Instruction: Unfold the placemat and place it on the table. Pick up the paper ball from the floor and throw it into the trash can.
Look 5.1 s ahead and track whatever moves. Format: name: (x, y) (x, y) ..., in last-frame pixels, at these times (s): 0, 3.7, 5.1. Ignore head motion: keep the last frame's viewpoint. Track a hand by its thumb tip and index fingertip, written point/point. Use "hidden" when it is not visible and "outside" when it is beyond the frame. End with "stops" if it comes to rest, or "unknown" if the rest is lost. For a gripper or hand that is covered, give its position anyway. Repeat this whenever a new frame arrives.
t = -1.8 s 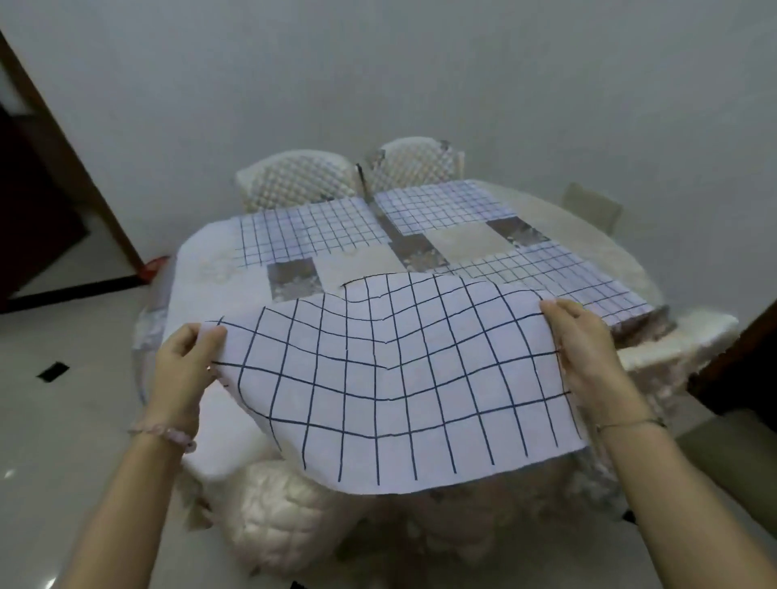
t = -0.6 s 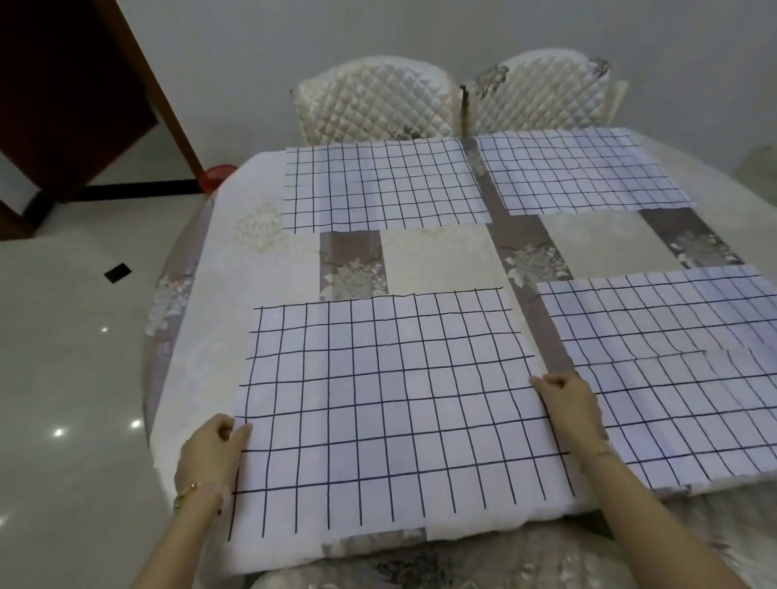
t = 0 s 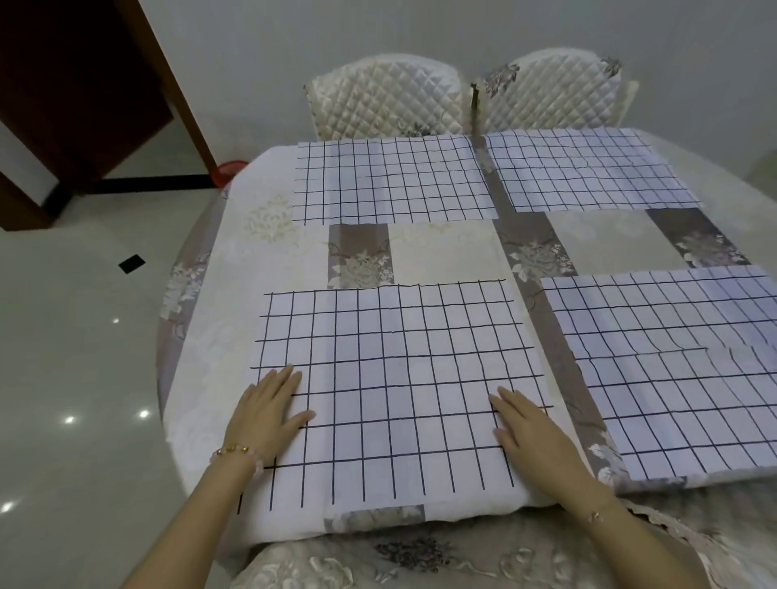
crumpled white paper ball: hidden outside (686, 447)
crumpled white paper ball: hidden outside (684, 375)

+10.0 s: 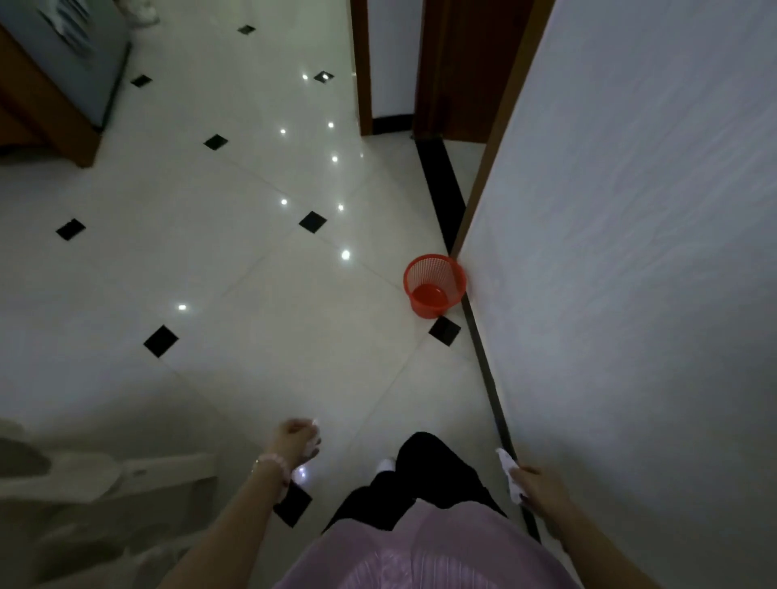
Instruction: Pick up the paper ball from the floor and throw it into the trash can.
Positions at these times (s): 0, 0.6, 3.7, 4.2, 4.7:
crumpled white paper ball: (313, 435) (376, 254) hidden hidden hidden
crumpled white paper ball: (510, 475) (465, 262) hidden hidden hidden
left hand: (317, 430)/(316, 433) (377, 255)/(378, 255) outside outside unknown
right hand: (501, 457)/(503, 494) (464, 263)/(462, 265) outside outside outside

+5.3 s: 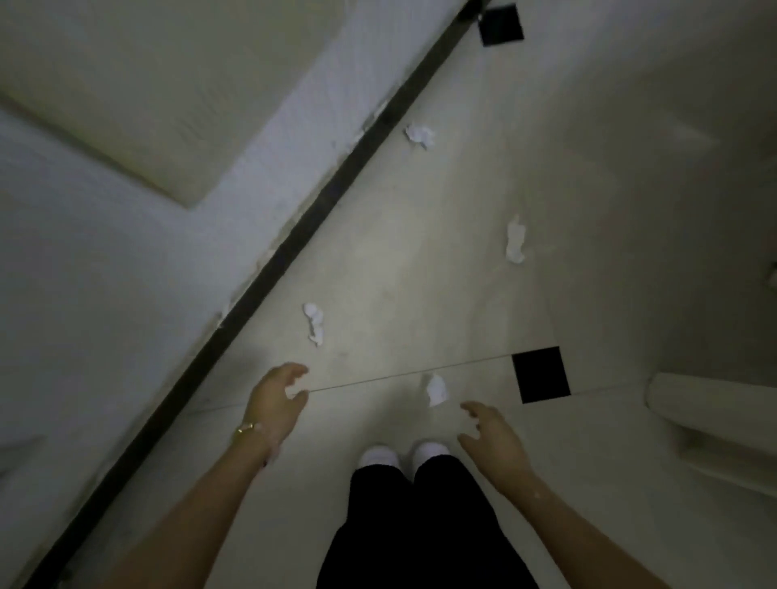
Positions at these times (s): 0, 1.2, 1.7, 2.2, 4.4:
crumpled white paper ball: (435, 389) outside hidden hidden hidden
left hand: (304, 396)/(311, 375) (336, 332)/(345, 339) unknown
right hand: (459, 434)/(460, 406) outside unknown

